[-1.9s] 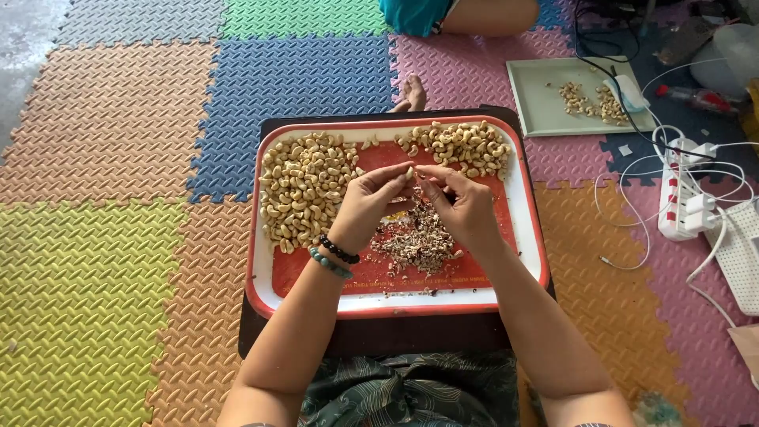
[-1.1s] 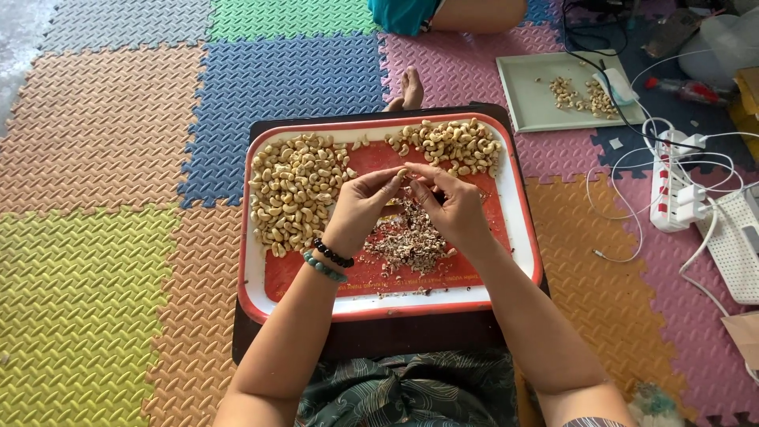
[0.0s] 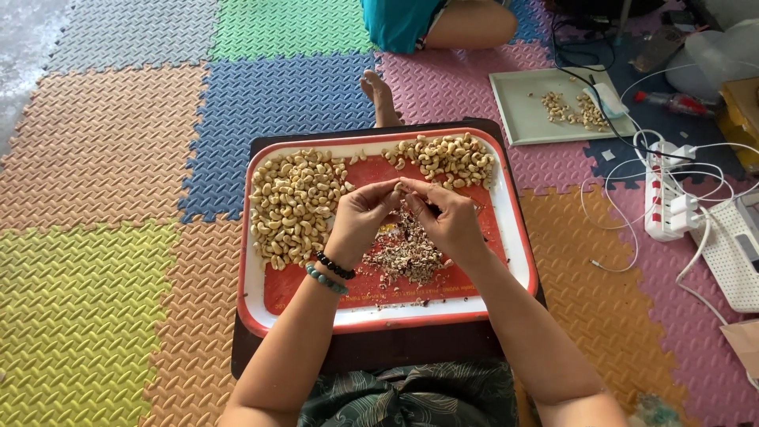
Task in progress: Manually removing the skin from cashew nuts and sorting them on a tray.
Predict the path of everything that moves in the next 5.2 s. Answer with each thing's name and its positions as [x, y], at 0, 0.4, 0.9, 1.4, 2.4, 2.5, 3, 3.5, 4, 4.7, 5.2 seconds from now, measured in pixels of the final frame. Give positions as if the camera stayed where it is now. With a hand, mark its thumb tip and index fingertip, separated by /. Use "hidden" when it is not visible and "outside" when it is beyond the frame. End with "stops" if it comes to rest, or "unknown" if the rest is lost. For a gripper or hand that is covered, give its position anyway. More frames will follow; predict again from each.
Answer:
left hand: [396, 196]/[397, 181] [397, 195]/[398, 181] [395, 192]/[397, 178] [397, 191]/[398, 179] [401, 190]/[401, 179] [404, 191]/[403, 180] [402, 189]/[400, 179] [401, 185]/[402, 178] [399, 183]/[401, 177] [395, 180]/[397, 170] [397, 191]/[397, 175]

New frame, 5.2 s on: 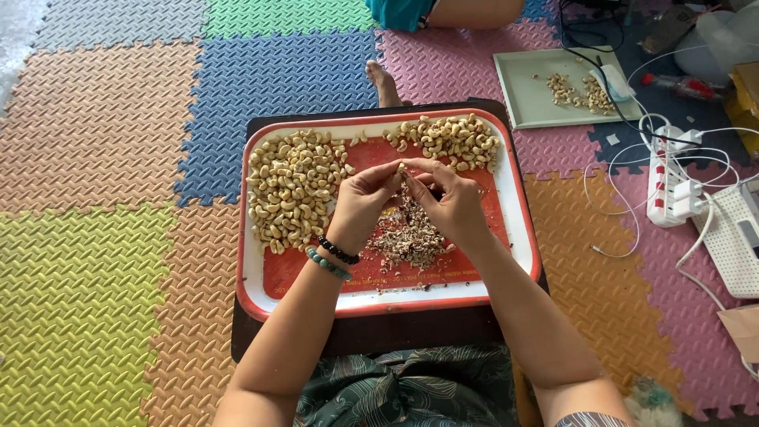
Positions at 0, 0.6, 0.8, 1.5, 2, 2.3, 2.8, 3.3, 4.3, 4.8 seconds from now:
small dark peeling knife: [434, 190] [484, 156] [499, 146] [440, 179] [437, 181] [435, 191] stops
cashew nut: hidden hidden hidden [413, 178] [402, 171] [398, 165] [398, 169] stops
left hand: [398, 178]/[398, 162] [388, 173]/[385, 161] [340, 153]/[339, 146] [407, 186]/[414, 168] [391, 170]/[396, 159] [393, 174]/[393, 157] [393, 179]/[392, 160] [399, 182]/[394, 161] [381, 166]/[391, 163] [383, 166]/[394, 175]
right hand: [408, 179]/[405, 162] [433, 162]/[429, 155] [481, 138]/[498, 106] [415, 185]/[425, 136] [412, 176]/[419, 142] [408, 182]/[402, 157] [407, 184]/[402, 163] [404, 181]/[400, 166] [414, 178]/[407, 163] [407, 184]/[401, 165]

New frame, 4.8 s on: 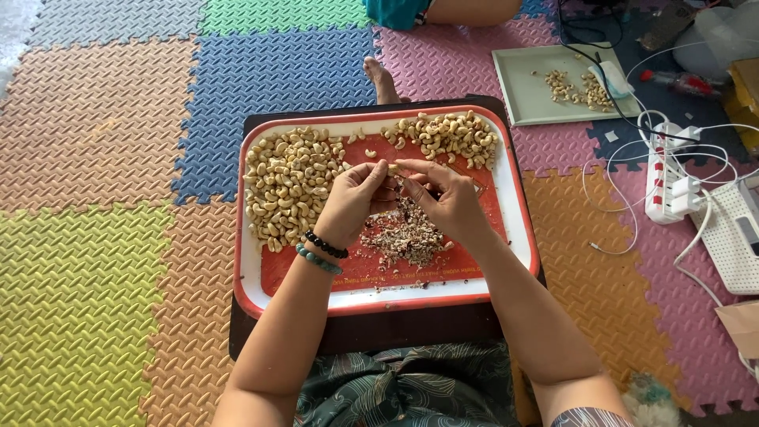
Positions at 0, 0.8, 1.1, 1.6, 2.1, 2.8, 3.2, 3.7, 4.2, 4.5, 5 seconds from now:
small dark peeling knife: [432, 190] [428, 192] [437, 196] [436, 192] [489, 153] [441, 175] [440, 183] stops
cashew nut: hidden hidden hidden hidden hidden [410, 174] [397, 167] stops
left hand: [381, 163]/[391, 173] [387, 164]/[393, 178] [385, 162]/[389, 178] [384, 163]/[389, 176] [395, 177]/[398, 173] [408, 180]/[411, 165] [388, 166]/[390, 156] [391, 170]/[392, 154] [389, 172]/[395, 162] stops
right hand: [404, 181]/[399, 163] [400, 185]/[393, 169] [401, 180]/[390, 167] [409, 180]/[397, 166] [476, 153]/[485, 114] [413, 174]/[429, 137] [413, 173]/[408, 154] [407, 176]/[403, 157] [406, 177]/[402, 163] [405, 175]/[400, 165] [407, 174]/[401, 158]

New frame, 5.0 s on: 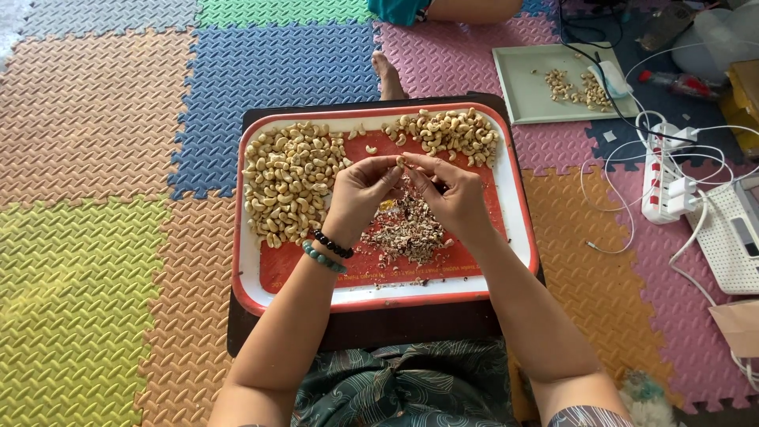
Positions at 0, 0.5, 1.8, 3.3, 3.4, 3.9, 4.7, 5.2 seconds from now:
small dark peeling knife: [438, 185] [437, 185] [442, 182] [436, 184] [437, 184] [438, 185] [438, 183] [498, 146]
left hand: [394, 169]/[395, 159] [395, 168]/[394, 162] [397, 171]/[399, 160] [391, 164]/[400, 163] [394, 163]/[403, 163] [390, 161]/[403, 165] [392, 166]/[396, 164] [373, 161]/[373, 158]
right hand: [409, 172]/[404, 156] [407, 172]/[402, 157] [413, 168]/[408, 149] [405, 171]/[400, 160] [405, 171]/[402, 162] [406, 172]/[402, 162] [410, 171]/[406, 161] [476, 128]/[490, 107]

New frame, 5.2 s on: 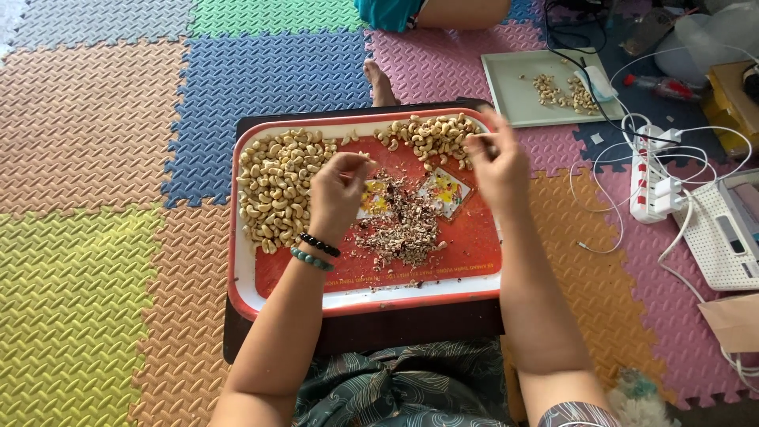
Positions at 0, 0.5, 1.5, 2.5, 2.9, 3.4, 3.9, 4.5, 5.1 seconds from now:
small dark peeling knife: [491, 148] [502, 183] [437, 182] stops
left hand: [368, 164]/[368, 161] [380, 178]/[384, 173] [390, 172]/[393, 162] [387, 168]/[394, 164] [390, 170]/[394, 165] [388, 168]/[393, 164] [390, 173]/[396, 168] [390, 170]/[396, 166] [389, 169]/[391, 161]
right hand: [468, 130]/[483, 110] [464, 169]/[457, 135] [412, 170]/[405, 151] [404, 175]/[399, 161] stops

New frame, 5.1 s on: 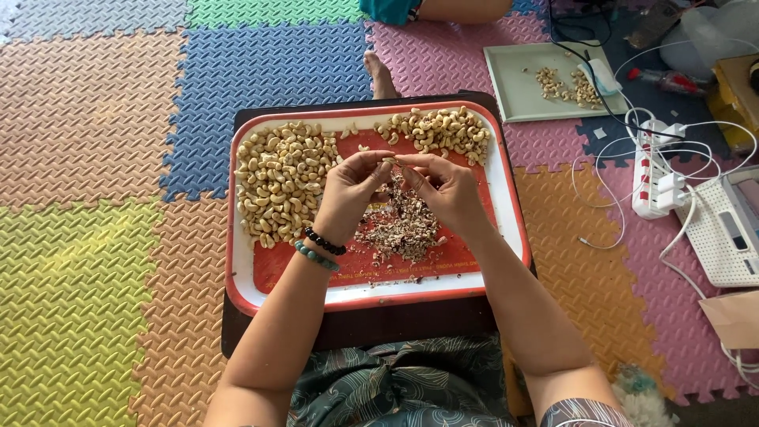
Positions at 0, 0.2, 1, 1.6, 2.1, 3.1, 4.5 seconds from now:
small dark peeling knife: [432, 179] [430, 180] [426, 183] [428, 182] [429, 182] [478, 146] [433, 178]
left hand: [388, 164]/[389, 155] [387, 166]/[389, 155] [390, 166]/[389, 156] [390, 163]/[390, 154] [391, 166]/[392, 157] [356, 151]/[356, 141] [391, 169]/[393, 156]
right hand: [402, 170]/[398, 159] [401, 170]/[397, 158] [398, 171]/[393, 158] [401, 165]/[396, 157] [398, 170]/[395, 161] [460, 136]/[472, 106] [406, 173]/[401, 157]

